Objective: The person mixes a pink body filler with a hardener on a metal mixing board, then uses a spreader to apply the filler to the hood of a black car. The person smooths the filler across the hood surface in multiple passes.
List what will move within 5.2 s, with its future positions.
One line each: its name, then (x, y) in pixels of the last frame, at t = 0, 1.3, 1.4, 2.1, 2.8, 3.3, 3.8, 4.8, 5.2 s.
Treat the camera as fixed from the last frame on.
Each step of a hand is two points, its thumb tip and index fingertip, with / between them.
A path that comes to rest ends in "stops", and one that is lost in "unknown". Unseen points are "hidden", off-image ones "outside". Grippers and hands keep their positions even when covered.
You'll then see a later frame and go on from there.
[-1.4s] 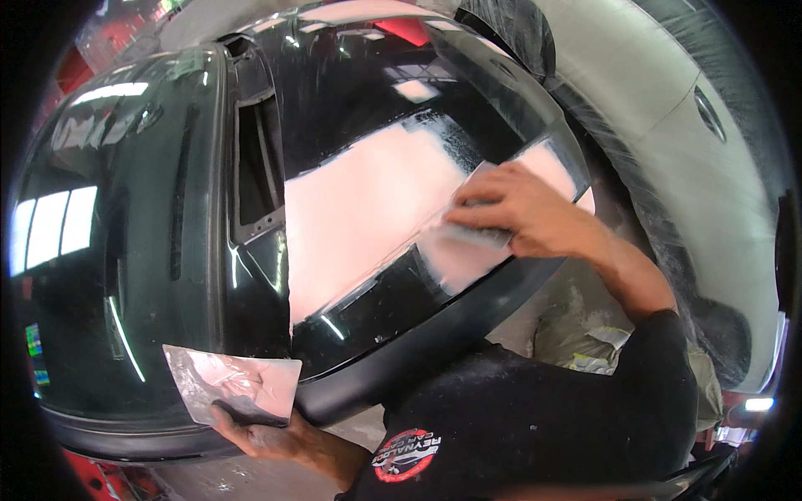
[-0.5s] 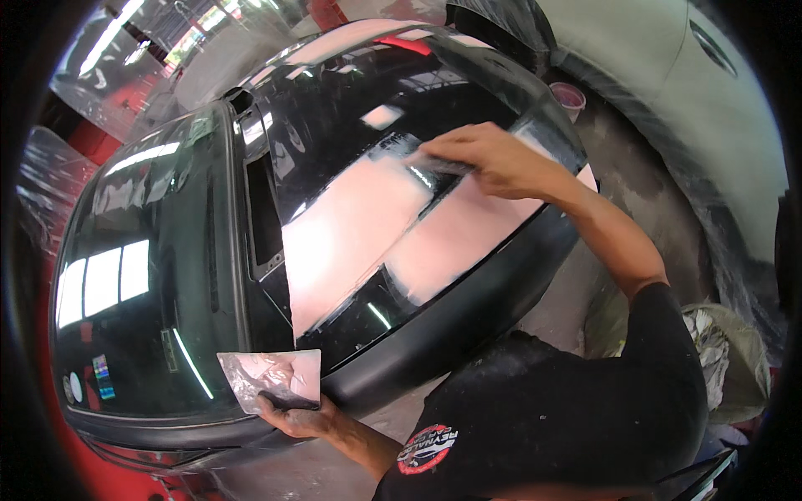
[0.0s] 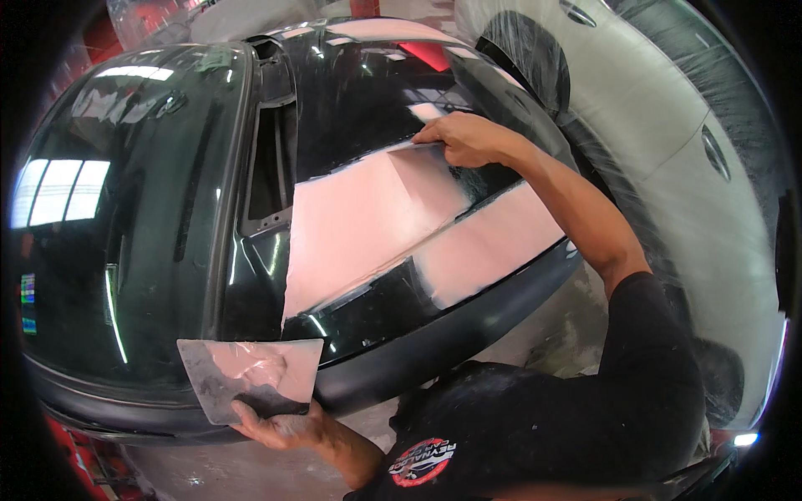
metal mixing board: (249, 377) (256, 376) (262, 376) (259, 373) (242, 364) (241, 363) (249, 361) (224, 374) (214, 374)
metal filler spreader: (417, 147) (479, 225) (489, 187) (436, 201) (543, 182) (542, 220) (524, 219) (388, 192) (452, 254)
left hand: (254, 396)/(217, 400) (287, 377)/(232, 390) (282, 378)/(229, 389) (272, 389)/(226, 390) (235, 387)/(214, 373) (214, 390)/(207, 360) (224, 378)/(220, 348) (201, 394)/(192, 371) (196, 395)/(188, 373)
right hand: (452, 148)/(417, 142) (514, 234)/(475, 210) (521, 201)/(483, 174) (471, 205)/(424, 190) (552, 232)/(541, 185) (546, 250)/(542, 210) (524, 273)/(533, 240) (420, 195)/(381, 185) (476, 275)/(435, 256)

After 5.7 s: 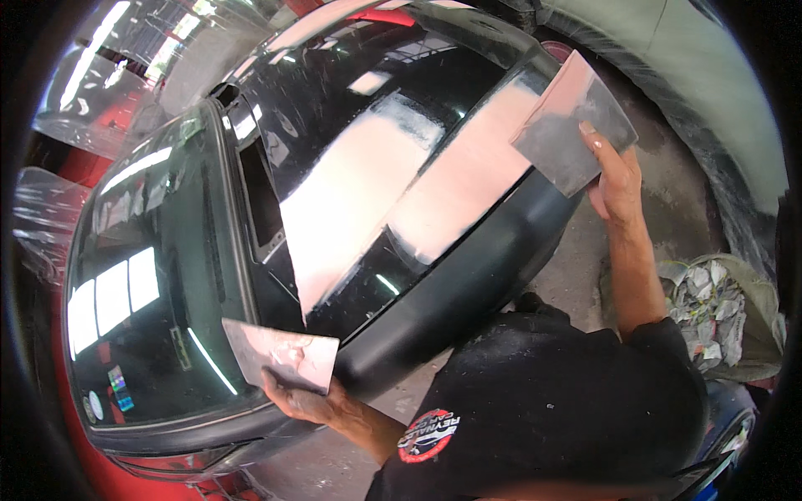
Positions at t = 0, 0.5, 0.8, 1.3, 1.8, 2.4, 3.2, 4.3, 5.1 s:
metal mixing board: (281, 356) (342, 323) (353, 303) (351, 309) (307, 351) (322, 353) (308, 369) (296, 376) (288, 379)
metal filler spreader: (574, 124) (652, 148) (560, 191) (437, 291) (460, 187) (474, 220) (483, 225) (432, 199) (455, 171)
left hand: (260, 374)/(257, 349) (309, 343)/(299, 319) (323, 324)/(312, 304) (333, 329)/(322, 300) (295, 378)/(279, 372) (320, 370)/(298, 375) (325, 361)/(295, 390) (317, 368)/(283, 397) (285, 392)/(266, 401)
right hand: (580, 128)/(570, 100) (662, 157)/(664, 131) (575, 225)/(566, 186) (462, 329)/(410, 337) (491, 201)/(428, 191) (505, 237)/(447, 225) (524, 239)/(461, 233) (455, 222)/(409, 211) (480, 192)/(434, 182)

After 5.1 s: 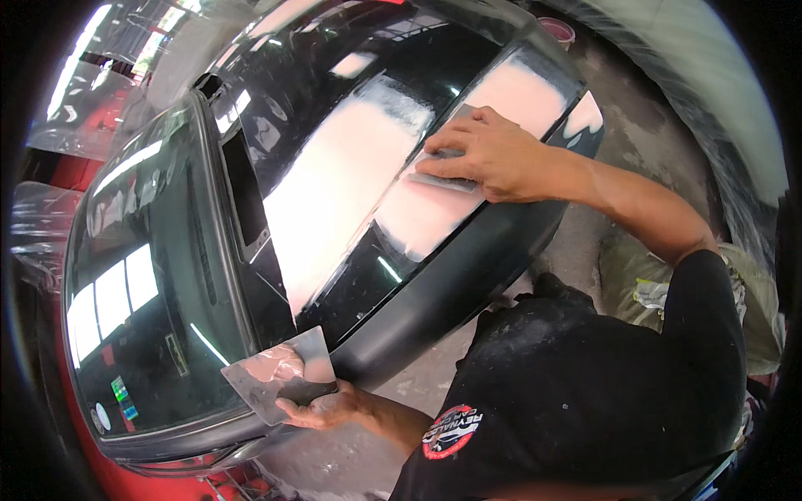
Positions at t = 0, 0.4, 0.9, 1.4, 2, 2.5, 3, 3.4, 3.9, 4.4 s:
metal mixing board: (283, 374) (280, 372) (282, 370) (305, 339) (301, 340) (322, 330) (348, 278) (383, 231) (313, 341) (312, 346)
metal filler spreader: (447, 153) (478, 188) (463, 131) (481, 126) (528, 172) (458, 141) (535, 127) (489, 213) (497, 107) (537, 152)
left hand: (281, 388)/(263, 397) (282, 386)/(265, 401) (274, 398)/(265, 388) (290, 373)/(281, 356) (288, 370)/(276, 355) (308, 359)/(296, 347) (318, 302)/(303, 279) (380, 271)/(351, 244) (317, 357)/(300, 375) (327, 345)/(304, 371)
right hand: (475, 174)/(425, 165) (482, 223)/(440, 214) (488, 151)/(440, 145) (513, 161)/(458, 146) (545, 208)/(500, 196) (465, 173)/(423, 160) (554, 180)/(503, 149) (507, 258)/(460, 257) (525, 126)/(477, 107) (562, 182)/(514, 160)

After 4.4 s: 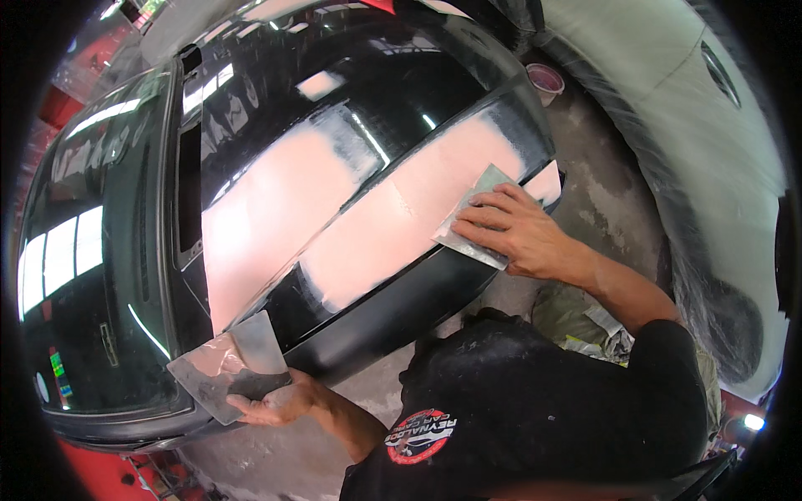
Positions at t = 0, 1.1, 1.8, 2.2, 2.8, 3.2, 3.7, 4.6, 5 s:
metal filler spreader: (481, 218) (474, 140) (477, 158) (447, 169) (451, 171) (432, 209) (511, 178) (496, 153) (457, 168)
left hand: (246, 367)/(223, 389) (222, 390)/(207, 387) (222, 383)/(208, 392) (220, 392)/(209, 390) (217, 396)/(206, 389) (224, 387)/(209, 388) (230, 370)/(207, 389) (218, 388)/(205, 390) (214, 393)/(204, 390)
right hand: (500, 252)/(455, 223) (497, 170)/(451, 153) (501, 200)/(456, 169) (460, 205)/(421, 188) (471, 204)/(427, 179) (442, 240)/(401, 223) (525, 212)/(478, 183) (518, 189)/(473, 155) (476, 204)/(434, 190)

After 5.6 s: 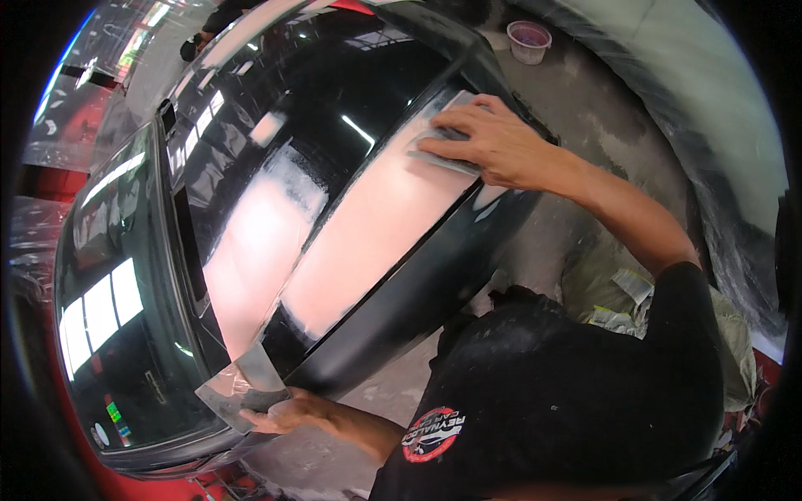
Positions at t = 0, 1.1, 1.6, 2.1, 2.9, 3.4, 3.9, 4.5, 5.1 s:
metal filler spreader: (449, 135) (450, 135) (508, 145) (449, 129) (414, 153) (482, 197) (431, 167) (456, 221) (562, 222)
left hand: (243, 398)/(235, 409) (263, 385)/(243, 413) (261, 382)/(242, 411) (268, 387)/(247, 409) (270, 381)/(247, 403) (265, 378)/(245, 405) (273, 378)/(248, 400) (268, 381)/(245, 405) (243, 395)/(231, 391)
right hand: (478, 158)/(426, 148) (483, 150)/(432, 146) (536, 175)/(481, 150) (485, 143)/(437, 135) (453, 156)/(392, 153) (503, 224)/(456, 208) (464, 176)/(404, 166) (497, 241)/(429, 234) (574, 257)/(564, 219)

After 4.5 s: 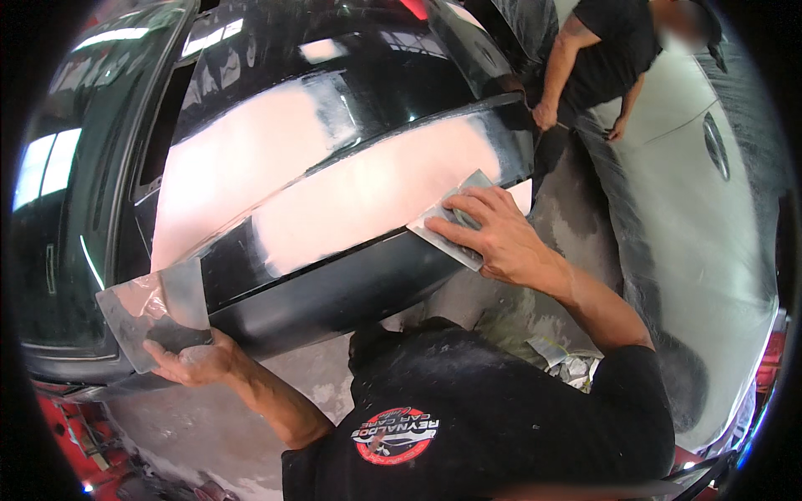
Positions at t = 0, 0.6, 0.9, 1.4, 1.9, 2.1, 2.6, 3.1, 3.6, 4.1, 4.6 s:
metal mixing board: (155, 313) (149, 296) (193, 301) (558, 204) (598, 125) (590, 111) (548, 41) (500, 0) outside (479, 50) (473, 137)
metal filler spreader: (456, 219) (533, 260) (526, 276) (618, 195) (612, 190) (630, 141) (582, 80) outside outside outside outside
left hand: (176, 318)/(141, 339) (146, 323)/(131, 314) (183, 333)/(167, 297) (543, 196)/(542, 177) (598, 127)/(581, 108) (586, 106)/(576, 101) (546, 35)/(538, 33) outside outside (496, 43)/(481, 51) (491, 140)/(473, 143)
right hand: (481, 253)/(430, 220) (532, 294)/(537, 258) (522, 293)/(529, 264) (612, 241)/(622, 203) (621, 210)/(613, 180) (630, 162)/(630, 140) (587, 90)/(580, 74) outside outside outside outside

